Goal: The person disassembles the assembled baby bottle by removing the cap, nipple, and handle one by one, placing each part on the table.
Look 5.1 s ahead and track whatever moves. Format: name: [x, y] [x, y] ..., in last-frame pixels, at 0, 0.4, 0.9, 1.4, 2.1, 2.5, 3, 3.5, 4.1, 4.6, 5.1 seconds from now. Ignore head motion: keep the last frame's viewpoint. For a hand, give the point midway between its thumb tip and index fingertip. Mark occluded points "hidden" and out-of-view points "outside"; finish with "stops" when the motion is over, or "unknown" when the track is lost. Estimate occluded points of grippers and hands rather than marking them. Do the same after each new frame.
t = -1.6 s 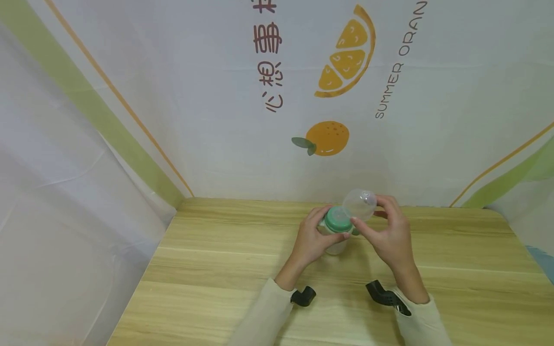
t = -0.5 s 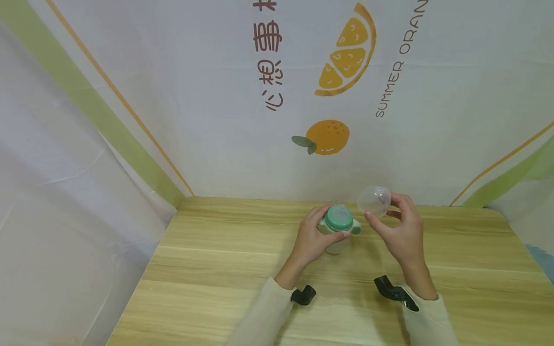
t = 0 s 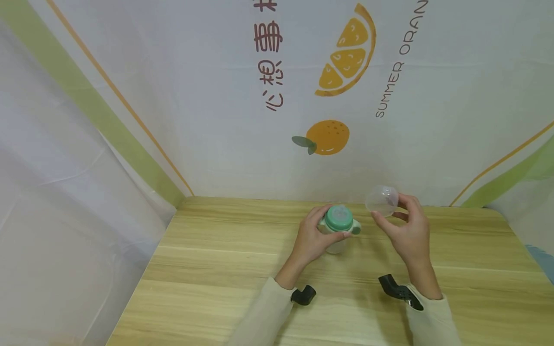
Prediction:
clear plastic dome cap: [382, 201] [388, 201] [399, 202] [407, 206] [409, 216] [410, 221] [410, 225] [411, 227] stops
right hand: [378, 205] [385, 205] [397, 207] [406, 212] [407, 220] [410, 226] [410, 230] [411, 231] [413, 232] stops

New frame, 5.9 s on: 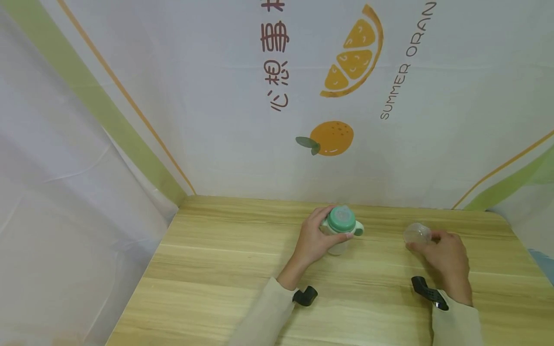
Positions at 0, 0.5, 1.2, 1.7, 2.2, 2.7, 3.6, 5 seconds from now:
right hand: [419, 239] [419, 239] [419, 235] [426, 225] [402, 213] [360, 215] [336, 220] [334, 221]

